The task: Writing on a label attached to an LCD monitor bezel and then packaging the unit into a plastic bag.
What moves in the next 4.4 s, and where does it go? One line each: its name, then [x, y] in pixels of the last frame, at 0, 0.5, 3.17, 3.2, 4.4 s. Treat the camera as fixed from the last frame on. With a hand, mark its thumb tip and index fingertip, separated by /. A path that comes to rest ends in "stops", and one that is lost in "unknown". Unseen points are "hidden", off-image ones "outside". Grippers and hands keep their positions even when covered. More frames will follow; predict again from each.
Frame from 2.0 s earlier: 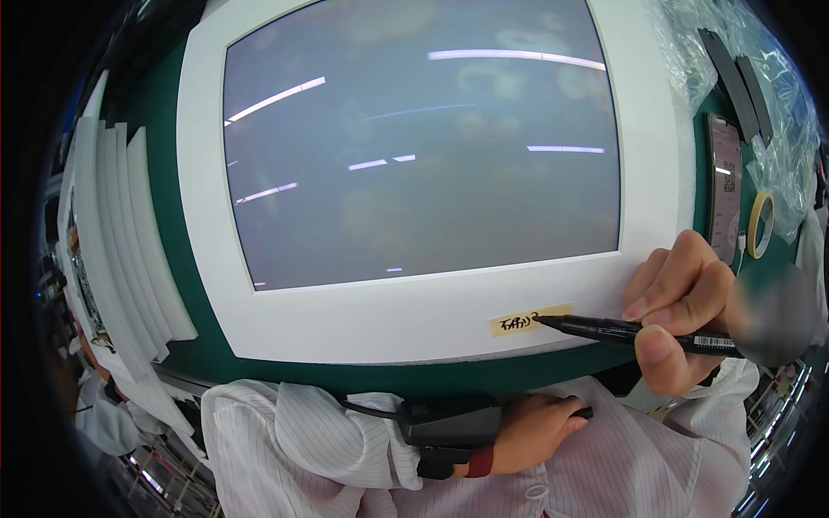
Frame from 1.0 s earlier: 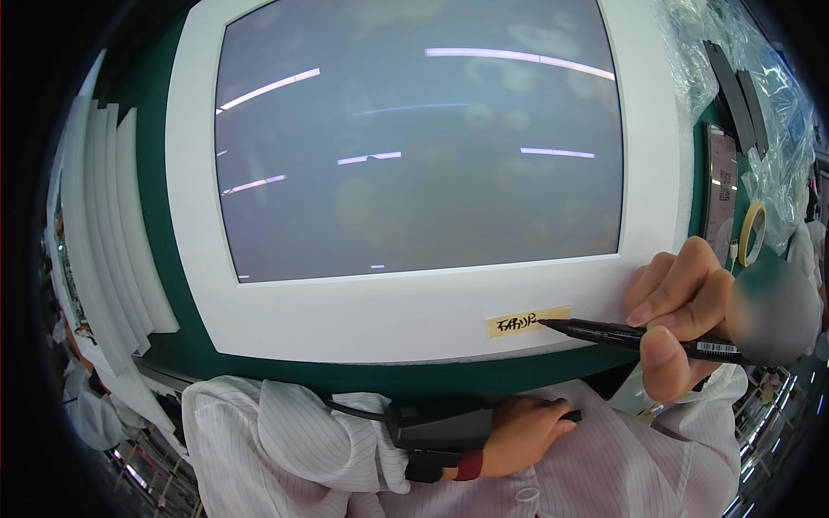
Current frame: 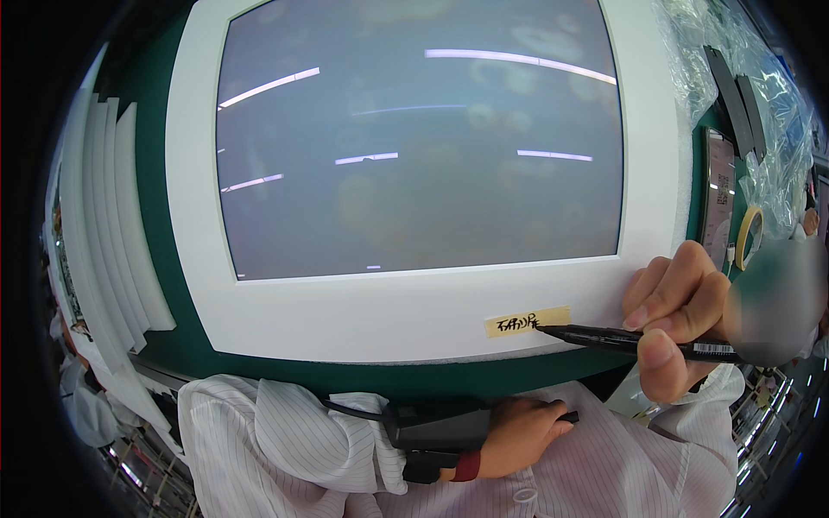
black marker pen: [640, 342] [644, 331] [677, 361] [677, 362] [686, 353]
left hand: [572, 428]/[560, 419] [573, 425]/[558, 418] [567, 422]/[574, 401] [566, 424]/[573, 403] [565, 427]/[569, 409]
right hand: [631, 359]/[663, 340] [639, 336]/[664, 323] [696, 368]/[693, 357] [701, 365]/[695, 355] [713, 363]/[700, 354]

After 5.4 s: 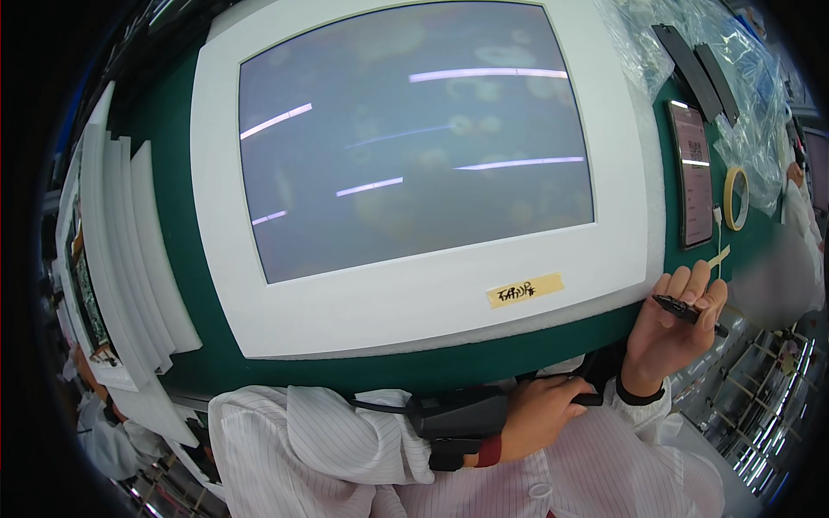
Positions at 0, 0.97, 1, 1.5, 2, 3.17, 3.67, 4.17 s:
black marker pen: [688, 313] [687, 306] [687, 306] [676, 306] [672, 299] [633, 319] stops
right hand: [715, 313]/[702, 307] [717, 302]/[703, 302] [718, 302]/[704, 301] [701, 304]/[691, 301] [701, 295]/[690, 297] [637, 323]/[651, 310] stops

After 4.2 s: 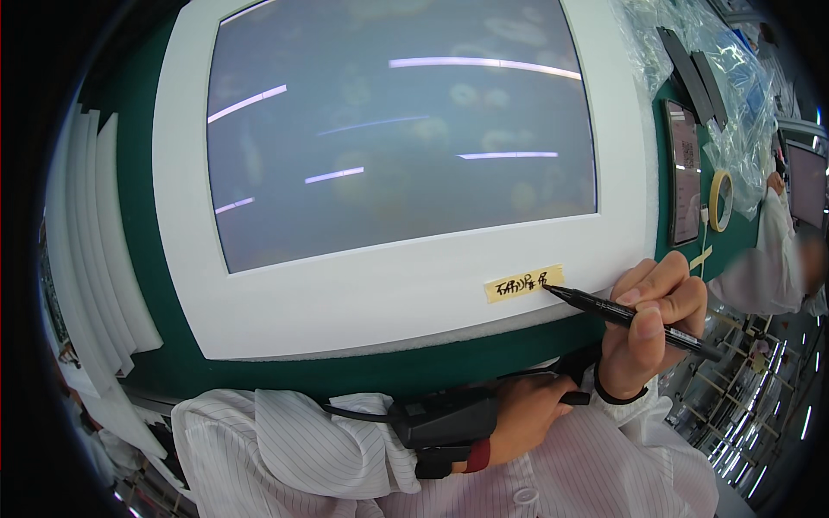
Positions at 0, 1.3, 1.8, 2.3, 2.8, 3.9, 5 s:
black marker pen: [633, 319] [644, 314] [704, 322] [734, 327] [707, 350] [679, 227] [679, 281]
black marker cap: hidden [573, 397] [567, 394] [598, 384] [638, 338] [640, 310] [661, 332]
roll of yellow masking tape: [720, 201] [720, 201] [720, 201] [720, 201] [720, 201] [730, 200] [706, 311]
right hand: [646, 315]/[653, 308] [661, 306]/[661, 307] [727, 319]/[711, 322] [744, 334]/[733, 314] [723, 360]/[712, 341] [715, 228]/[721, 223] [717, 303]/[715, 294]

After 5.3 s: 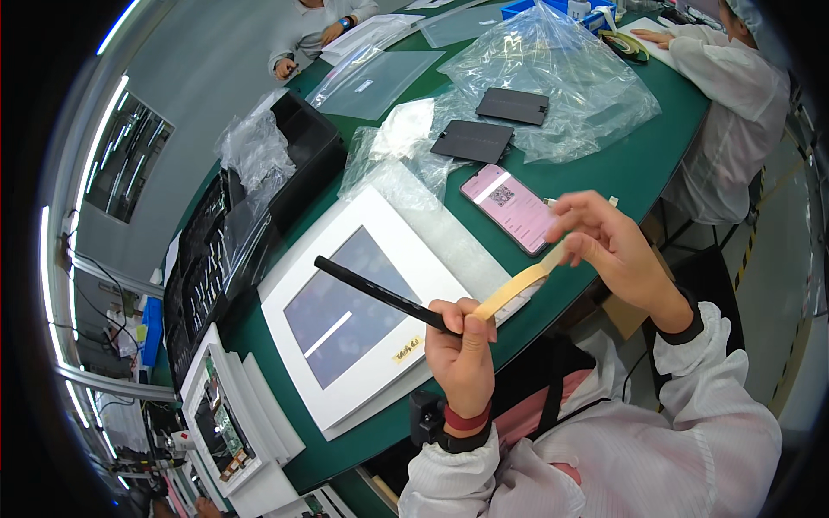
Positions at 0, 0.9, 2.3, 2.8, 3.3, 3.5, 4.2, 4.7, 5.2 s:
black marker pen: [376, 290] [485, 238] [580, 234] [400, 286] [338, 308] [317, 349] [332, 326] [318, 341] [427, 354]
black marker cap: [440, 322] [501, 314] [549, 307] [442, 340] [396, 365] [370, 395] [360, 381] [345, 393] [404, 399]
roll of yellow masking tape: [518, 285] [504, 294] [529, 256] [577, 162] stops
strip of yellow masking tape: hidden hidden [558, 223] [499, 279] [439, 332] [405, 361] [386, 369] [381, 369] [378, 371]
left hand: [475, 313]/[464, 325] [539, 316]/[508, 308] [559, 309]/[534, 312] [498, 314]/[453, 341] [441, 340]/[410, 365] [405, 363]/[386, 393] [383, 368]/[366, 385] [375, 377]/[357, 400] [409, 394]/[393, 417]
right hand: [565, 244]/[558, 224] [516, 266]/[527, 262] [552, 252]/[555, 198] [581, 174]/[581, 143] [459, 321]/[443, 308] [420, 348]/[411, 341] [422, 355]/[398, 359] [423, 358]/[391, 354] [409, 383]/[399, 364]

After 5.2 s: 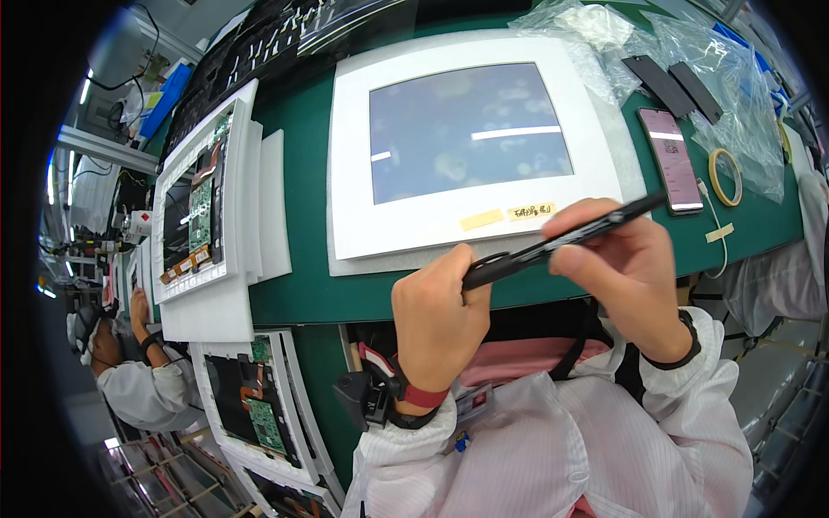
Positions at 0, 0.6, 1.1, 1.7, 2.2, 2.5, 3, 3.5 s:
black marker pen: [583, 233] [655, 203] [618, 216] [673, 193] [578, 220] [556, 222] [545, 222] [548, 224]
black marker cap: [488, 271] [522, 274] [571, 318] [572, 313] [568, 304] stops
left hand: [494, 267]/[462, 286] [517, 290]/[505, 280] [560, 329]/[551, 314] [557, 325]/[541, 310] [559, 319]/[533, 318] [554, 323]/[533, 319] [543, 316]/[525, 320] [544, 320]/[526, 324]
right hand: [565, 255]/[556, 223] [653, 210]/[648, 190] [612, 215]/[621, 210] [690, 184]/[687, 196] [589, 200]/[595, 213] [560, 209]/[572, 213] [542, 213]/[559, 214] [547, 215]/[562, 215]

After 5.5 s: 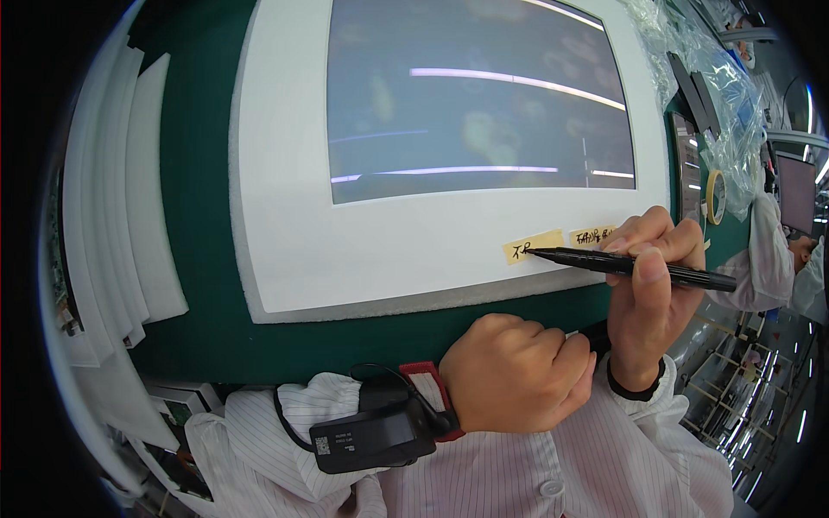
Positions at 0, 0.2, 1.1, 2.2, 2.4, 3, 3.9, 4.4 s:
black marker pen: [632, 265] [637, 267] [642, 266] [646, 260] [647, 260] [647, 264] [707, 335] [661, 319]
black marker cap: [598, 339] [598, 340] [599, 341] [598, 340] [598, 339] [598, 340] [583, 335] [581, 326]
left hand: [569, 358]/[550, 365] [568, 359]/[550, 366] [569, 358]/[549, 367] [568, 360]/[550, 365] [568, 360]/[551, 366] [567, 362]/[547, 368] [575, 347]/[575, 316] [568, 341]/[562, 316]
right hand: [651, 254]/[646, 256] [655, 256]/[650, 254] [661, 253]/[657, 255] [668, 246]/[661, 252] [668, 248]/[662, 254] [668, 247]/[662, 255] [727, 322]/[716, 324] [626, 325]/[638, 319]

